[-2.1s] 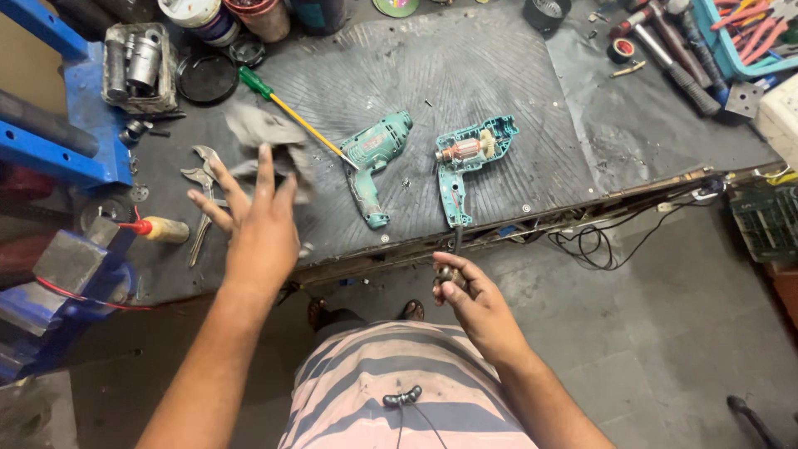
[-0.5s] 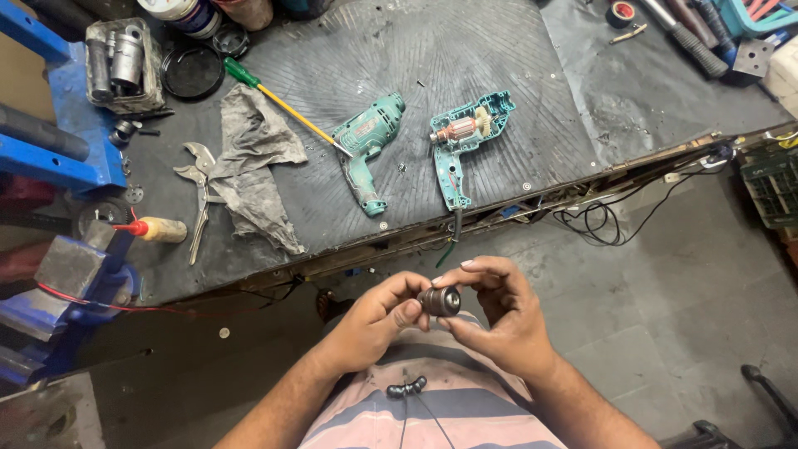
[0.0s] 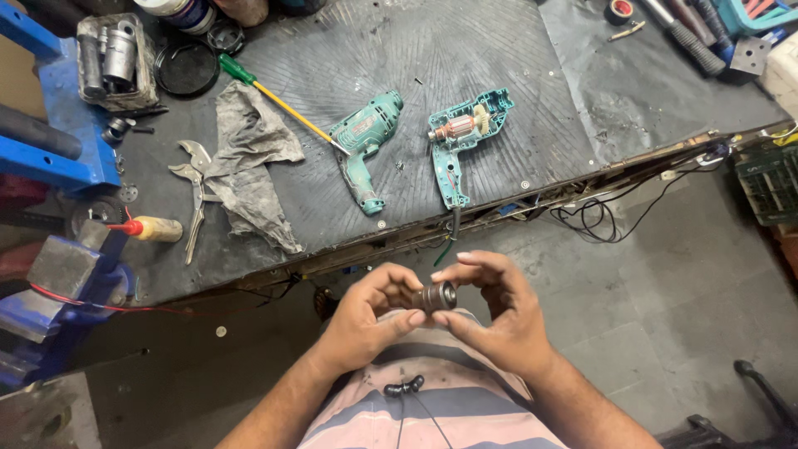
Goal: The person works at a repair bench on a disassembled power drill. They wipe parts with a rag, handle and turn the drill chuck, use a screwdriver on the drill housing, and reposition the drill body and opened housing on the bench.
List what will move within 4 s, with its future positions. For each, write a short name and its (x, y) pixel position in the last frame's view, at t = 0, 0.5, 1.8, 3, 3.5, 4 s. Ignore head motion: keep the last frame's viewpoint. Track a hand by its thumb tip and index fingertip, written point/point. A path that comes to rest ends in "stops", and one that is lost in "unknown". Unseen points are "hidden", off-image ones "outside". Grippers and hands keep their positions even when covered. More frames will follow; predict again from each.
metal drill chuck: (436, 297) (437, 312) (474, 326) (474, 333) (476, 346) (472, 356)
left hand: (417, 311)/(416, 290) (442, 333)/(431, 301) (463, 352)/(438, 273) (468, 354)/(437, 287) (467, 370)/(433, 298) (465, 377)/(429, 307)
right hand: (443, 324)/(463, 261) (463, 298)/(430, 303) (491, 348)/(446, 291) (510, 357)/(477, 291) (533, 363)/(450, 304) (474, 334)/(427, 332)

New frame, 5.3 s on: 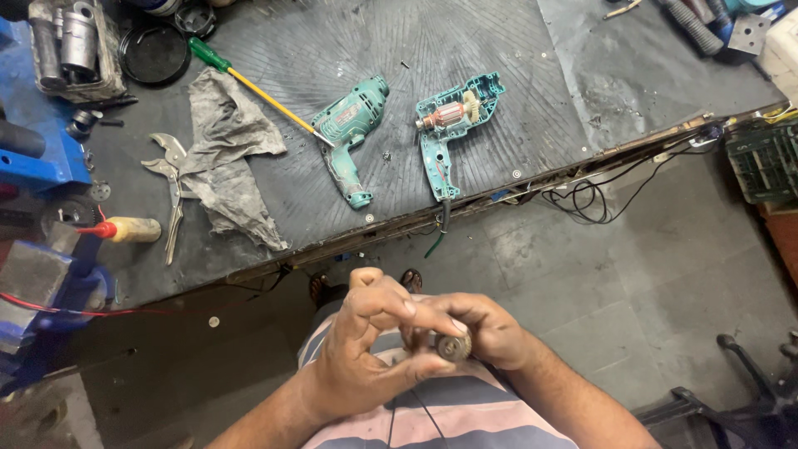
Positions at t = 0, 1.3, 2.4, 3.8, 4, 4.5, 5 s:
metal drill chuck: (454, 345) (421, 288) (419, 297) (420, 301) (420, 296) (424, 298) (434, 304)
left hand: (440, 364)/(408, 306) (397, 284)/(391, 270) (410, 311)/(402, 285) (402, 299)/(401, 295) (411, 329)/(397, 265) (408, 314)/(406, 290) (414, 320)/(415, 298)
right hand: (490, 343)/(418, 316) (420, 304)/(425, 269) (424, 311)/(423, 281) (424, 309)/(424, 284) (426, 305)/(425, 279) (441, 340)/(442, 278) (445, 318)/(431, 290)

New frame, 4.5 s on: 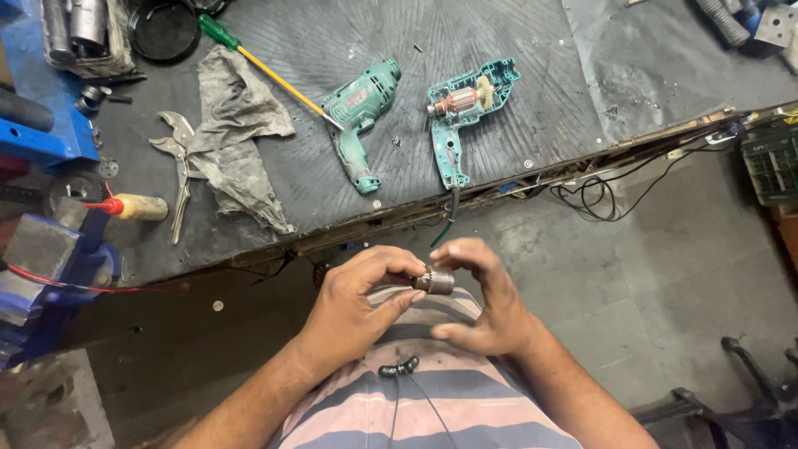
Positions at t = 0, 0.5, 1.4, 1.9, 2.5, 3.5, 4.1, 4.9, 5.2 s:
metal drill chuck: (434, 282) (444, 288) (439, 289) (437, 288) (440, 286) (447, 266) (423, 230) (425, 165) (496, 142)
left hand: (417, 297)/(416, 274) (423, 304)/(425, 281) (421, 303)/(421, 280) (416, 289)/(412, 284) (424, 305)/(414, 259) (430, 286)/(436, 262) (394, 231)/(396, 199) (403, 138)/(408, 108) (485, 119)/(481, 94)
right hand: (450, 324)/(453, 263) (455, 302)/(440, 275) (455, 348)/(468, 266) (441, 292)/(451, 286) (448, 290)/(461, 281) (466, 237)/(434, 270) (436, 223)/(417, 219) (422, 135)/(428, 143) (519, 95)/(491, 131)

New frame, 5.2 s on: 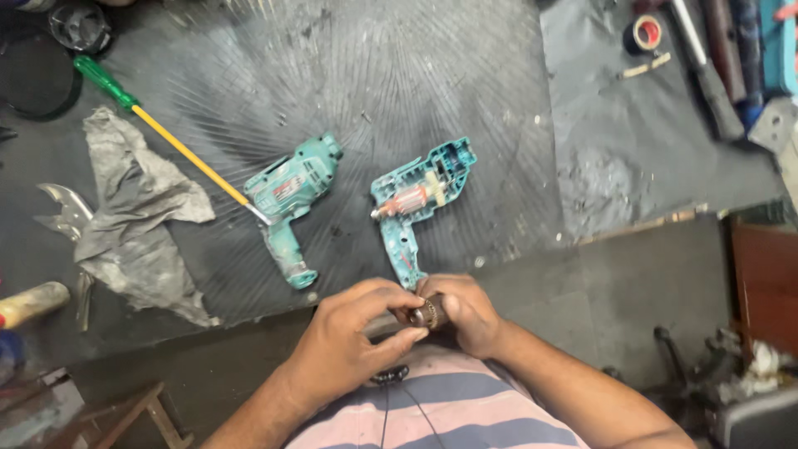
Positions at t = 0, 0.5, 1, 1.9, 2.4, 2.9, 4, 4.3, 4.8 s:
grey rag: (137, 218) (137, 218) (137, 218) (137, 218) (137, 218) (137, 218) (128, 178) (285, 234) (243, 265)
metal drill chuck: (429, 313) (553, 141) (537, 115) stops
teal drill housing cover: (289, 193) (289, 193) (289, 193) (295, 185) (315, 182) (306, 181) stops
teal drill body with armature: (411, 201) (416, 194) (420, 186) (415, 186) stops
left hand: (408, 333)/(407, 300) (435, 204)/(414, 171) (436, 200)/(416, 168) (317, 237)/(255, 218) (318, 241)/(271, 223) (129, 315)/(97, 316) (133, 263)/(107, 248) (180, 335)/(241, 288) (137, 384)/(96, 334)
right hand: (450, 303)/(424, 305) (554, 148)/(562, 130) (488, 183)/(492, 129) (440, 205)/(442, 139) (519, 125)/(528, 130) (538, 119)/(535, 119) (299, 311)/(286, 305) (229, 315)/(251, 254) (175, 262)/(164, 266)

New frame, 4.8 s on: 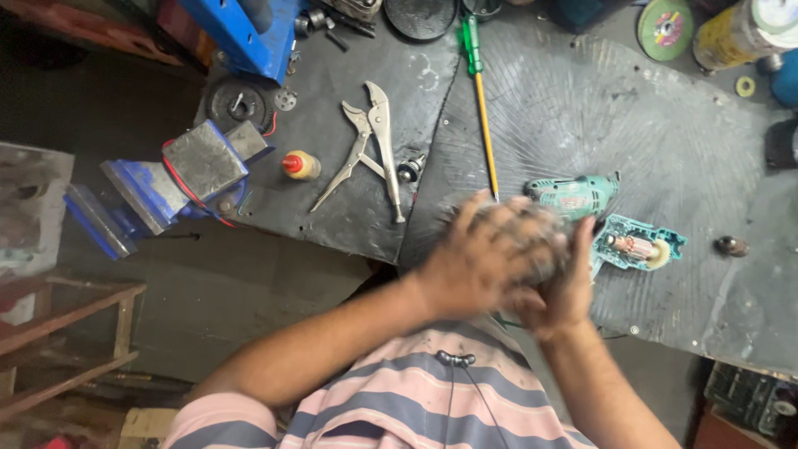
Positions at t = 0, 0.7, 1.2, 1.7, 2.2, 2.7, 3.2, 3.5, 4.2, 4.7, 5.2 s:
grey rag: (530, 243) (362, 230) (377, 215) (441, 209) (440, 220) stops
teal drill housing cover: (570, 198) (570, 198) (570, 198) (570, 198) (570, 198) (570, 198) (570, 198) (570, 198) (570, 198) (572, 211) (658, 267)
teal drill body with armature: (632, 246) (632, 246) (632, 246) (632, 246) (632, 246) (632, 246) (632, 246) (632, 246) (645, 258) (636, 259) (675, 289)
spindle with gear and bearing: (410, 170) (405, 171) (471, 171) (528, 267) (553, 296) (602, 348) (619, 290) (665, 234) (650, 237) (640, 250) hidden
left hand: (520, 295)/(530, 245) (363, 218)/(364, 204) (380, 225)/(369, 185) (463, 230)/(462, 195) (609, 302)/(628, 273) (692, 340)/(697, 314) (720, 314)/(732, 293) (725, 276)/(719, 259) (653, 325)/(663, 269) (573, 255)/(575, 210) (636, 284)/(647, 239)
right hand: (590, 223)/(519, 216) (423, 179)/(397, 156) (464, 178)/(474, 151) (575, 266)/(541, 250) (614, 297)/(584, 278) (673, 337)/(631, 314) (710, 333)/(752, 310) (759, 285)/(776, 269) (725, 276)/(731, 253) (717, 288)/(719, 269) (708, 305)/(766, 259)

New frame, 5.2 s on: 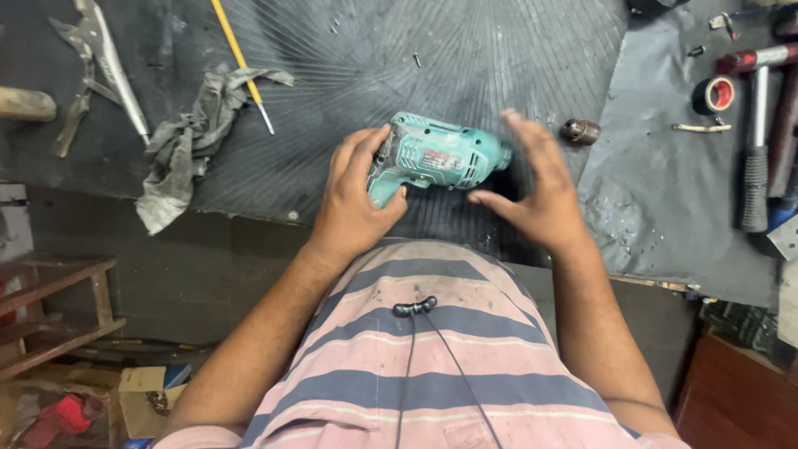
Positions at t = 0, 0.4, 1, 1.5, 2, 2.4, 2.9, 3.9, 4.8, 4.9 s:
grey rag: (190, 143) (190, 143) (190, 143) (190, 143) (190, 143) (190, 143) (190, 143) (190, 143) (130, 91) (136, 28)
teal drill housing cover: (434, 160) (434, 153) (430, 150) (427, 147) (434, 146) (373, 163) (467, 166) (417, 154) (354, 144) (354, 144)
teal drill body with armature: (430, 182) (437, 175) (432, 167) (422, 165) (436, 163) (380, 176) (392, 175) (413, 173) (351, 161) (351, 161)
left hand: (386, 183)/(372, 120) (415, 187)/(393, 119) (382, 196)/(365, 152) (353, 229)/(335, 215) (351, 240)/(334, 247) (327, 225)/(312, 233) (500, 114)/(486, 41) (197, 159)/(171, 126) (118, 99)/(73, 62) (148, 87)/(98, 39)
right hand: (478, 198)/(512, 122) (478, 178)/(488, 129) (488, 159)/(492, 126) (460, 180)/(467, 119) (332, 186)/(315, 140) (373, 138)/(362, 85) (710, 220)/(738, 95) (435, 186)/(447, 164) (364, 52)/(368, 44) (365, 53)/(371, 45)

